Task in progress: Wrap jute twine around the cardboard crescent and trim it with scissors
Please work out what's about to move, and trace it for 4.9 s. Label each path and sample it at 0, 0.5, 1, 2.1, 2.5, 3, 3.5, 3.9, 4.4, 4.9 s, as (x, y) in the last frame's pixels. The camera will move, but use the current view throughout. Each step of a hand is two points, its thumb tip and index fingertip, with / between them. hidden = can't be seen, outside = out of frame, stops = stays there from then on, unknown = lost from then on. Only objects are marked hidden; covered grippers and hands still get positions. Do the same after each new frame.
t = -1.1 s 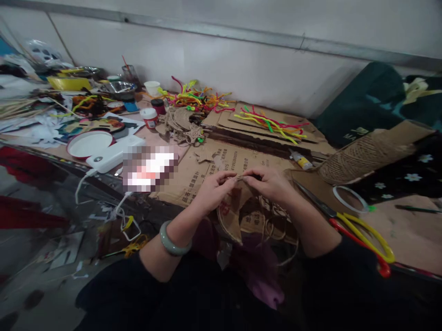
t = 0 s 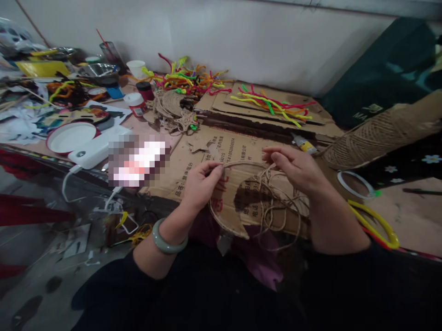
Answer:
cardboard crescent: (224, 198) (221, 191) (223, 193) (224, 194) (223, 197) (222, 207) (221, 207) (221, 207) (224, 201) (227, 195)
length of jute twine: (275, 193) (271, 189) (277, 158) (276, 157) (277, 156) (275, 156) (272, 151) stops
small white and yellow glue bottle: (303, 143) (303, 143) (303, 143) (312, 138) stops
left hand: (223, 168)/(225, 168) (217, 162)/(216, 162) (219, 164)/(219, 163) (221, 164)/(220, 164) (225, 166)/(224, 166) (229, 173)/(232, 174) (229, 176)/(233, 176) stops
right hand: (266, 160)/(257, 157) (282, 189)/(275, 191) (305, 133)/(302, 134) (299, 149)/(307, 145) (326, 148)/(324, 150) (235, 172)/(229, 173) (242, 173)/(233, 173) (242, 175)/(236, 179) (243, 176)/(236, 178) (244, 174)/(237, 174)

